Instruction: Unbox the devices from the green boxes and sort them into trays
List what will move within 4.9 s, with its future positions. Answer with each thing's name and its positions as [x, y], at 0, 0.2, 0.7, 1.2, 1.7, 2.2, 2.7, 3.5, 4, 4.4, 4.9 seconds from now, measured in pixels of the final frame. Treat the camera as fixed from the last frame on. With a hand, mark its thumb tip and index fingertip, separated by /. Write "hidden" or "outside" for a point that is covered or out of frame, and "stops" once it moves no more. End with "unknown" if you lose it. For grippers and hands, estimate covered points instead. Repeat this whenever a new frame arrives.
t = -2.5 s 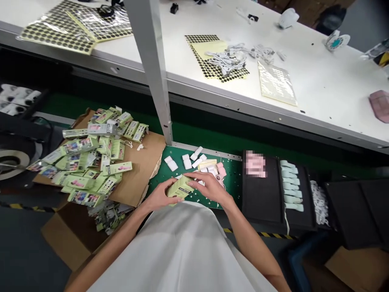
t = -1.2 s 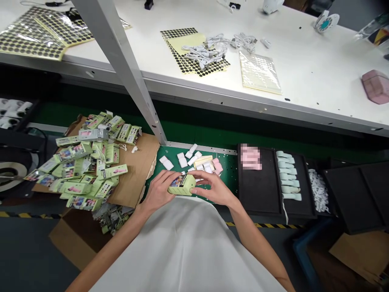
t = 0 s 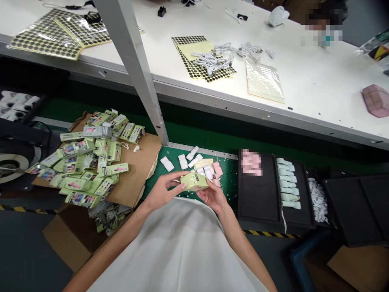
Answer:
green product box: [194, 182] [194, 182] [196, 183] [186, 187] [136, 154] stops
green product box: [82, 199] [82, 199] [82, 199] [82, 199] [69, 207] [121, 197] [146, 196] [164, 205] [167, 216] [166, 215] [162, 210]
left hand: [188, 184]/[191, 174] [189, 185]/[191, 176] [188, 186]/[191, 174] [130, 183]/[130, 181] [83, 202]/[69, 208] [134, 199]/[131, 189] [153, 203]/[155, 185] [167, 216]/[173, 197] [163, 230]/[175, 212] [161, 234]/[174, 210] [159, 227]/[172, 204]
right hand: [204, 179]/[200, 179] [204, 179]/[199, 180] [202, 180]/[194, 183] [189, 185]/[189, 185] [139, 176]/[141, 176] [129, 189]/[129, 181] [158, 194]/[151, 184] [168, 200]/[173, 196] [175, 215]/[177, 211] [173, 211]/[175, 215] [174, 198]/[171, 200]

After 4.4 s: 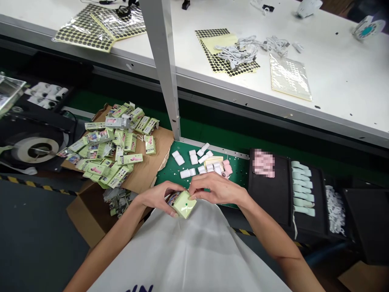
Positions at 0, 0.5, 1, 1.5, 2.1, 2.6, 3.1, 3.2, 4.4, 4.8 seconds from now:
green product box: [182, 203] [179, 197] [177, 204] [174, 201] [174, 174] [174, 171] [170, 170] [171, 170] [183, 174] [189, 179]
left hand: [176, 220]/[187, 200] [175, 213]/[186, 193] [168, 219]/[185, 202] [170, 203]/[186, 199] [169, 163]/[181, 164] [170, 161]/[175, 159] [173, 162]/[172, 162] [175, 163]/[171, 162] unknown
right hand: [190, 199]/[191, 203] [192, 187]/[187, 189] [189, 194]/[196, 200] [193, 189]/[198, 197] [200, 169]/[200, 176] [187, 179]/[185, 168] [185, 179]/[180, 168] [187, 178]/[180, 168] [193, 180]/[192, 182] [192, 186]/[190, 187]

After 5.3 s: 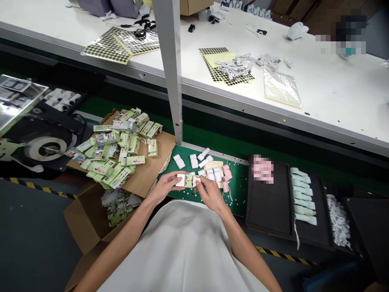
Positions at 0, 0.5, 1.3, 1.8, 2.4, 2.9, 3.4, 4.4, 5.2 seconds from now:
green product box: [188, 180] [190, 180] [189, 173] [190, 179] [200, 177] [210, 170] [208, 168] [229, 167] [73, 235]
mint green handheld device: hidden hidden hidden hidden hidden [185, 183] [183, 184] [167, 172] outside
white bundled cable: hidden hidden hidden hidden hidden [192, 180] [192, 180] [163, 184] [77, 284]
left hand: [183, 177]/[186, 175] [187, 177]/[192, 172] [182, 164]/[185, 167] [183, 165]/[185, 168] [190, 173]/[195, 175] [191, 174]/[191, 171] [190, 174]/[191, 171] [166, 173]/[172, 170] outside/[54, 277]
right hand: [197, 181]/[198, 190] [196, 182]/[197, 190] [194, 181]/[198, 165] [188, 187]/[188, 166] [203, 180]/[208, 165] [226, 165]/[222, 162] [223, 161]/[219, 162] [230, 160]/[224, 157] [87, 238]/[93, 233]

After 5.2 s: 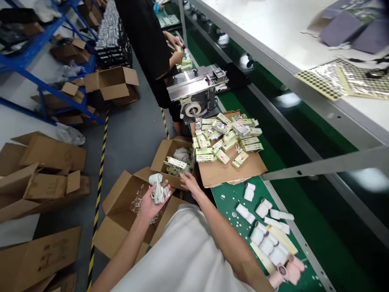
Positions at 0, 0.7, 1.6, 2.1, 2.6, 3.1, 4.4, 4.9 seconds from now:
mint green handheld device: [157, 187] [172, 177] [149, 203] [122, 242] [194, 184] outside outside outside
white bundled cable: [164, 193] [174, 183] [173, 203] hidden hidden hidden hidden hidden
left hand: [159, 185]/[161, 177] [176, 175]/[169, 170] [136, 202]/[143, 201] [95, 250]/[105, 240] [199, 181]/[202, 180] [261, 194]/[264, 195] unknown
right hand: [180, 174]/[181, 174] [173, 178]/[172, 173] [172, 201]/[170, 198] unknown

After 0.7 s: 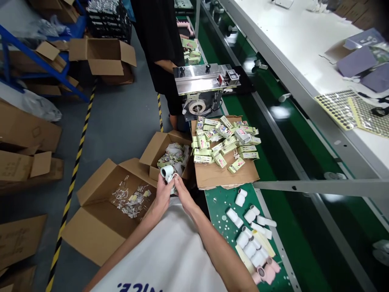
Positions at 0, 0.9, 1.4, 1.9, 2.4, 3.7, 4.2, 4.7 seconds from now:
mint green handheld device: [168, 176] [142, 202] [109, 247] [193, 186] outside outside outside outside
white bundled cable: [174, 185] [172, 207] hidden hidden hidden hidden hidden hidden
left hand: [178, 177]/[170, 170] [133, 204]/[141, 204] [81, 262]/[94, 249] [204, 187]/[208, 186] [259, 204]/[261, 205] unknown
right hand: [174, 179]/[172, 173] [173, 205]/[169, 200] unknown

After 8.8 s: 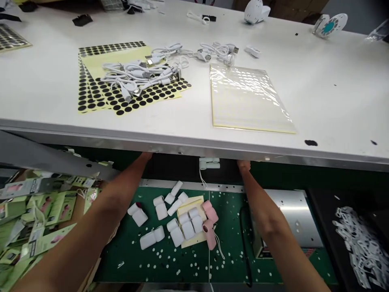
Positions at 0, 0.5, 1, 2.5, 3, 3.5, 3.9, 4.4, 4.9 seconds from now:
green product box: [53, 238] [53, 238] [53, 238] [32, 258] outside outside outside outside outside
black sorting tray: [194, 169] [193, 170] [190, 173] [188, 164] stops
right hand: [237, 157]/[243, 156] [234, 158]/[238, 161] [233, 162]/[236, 166] unknown

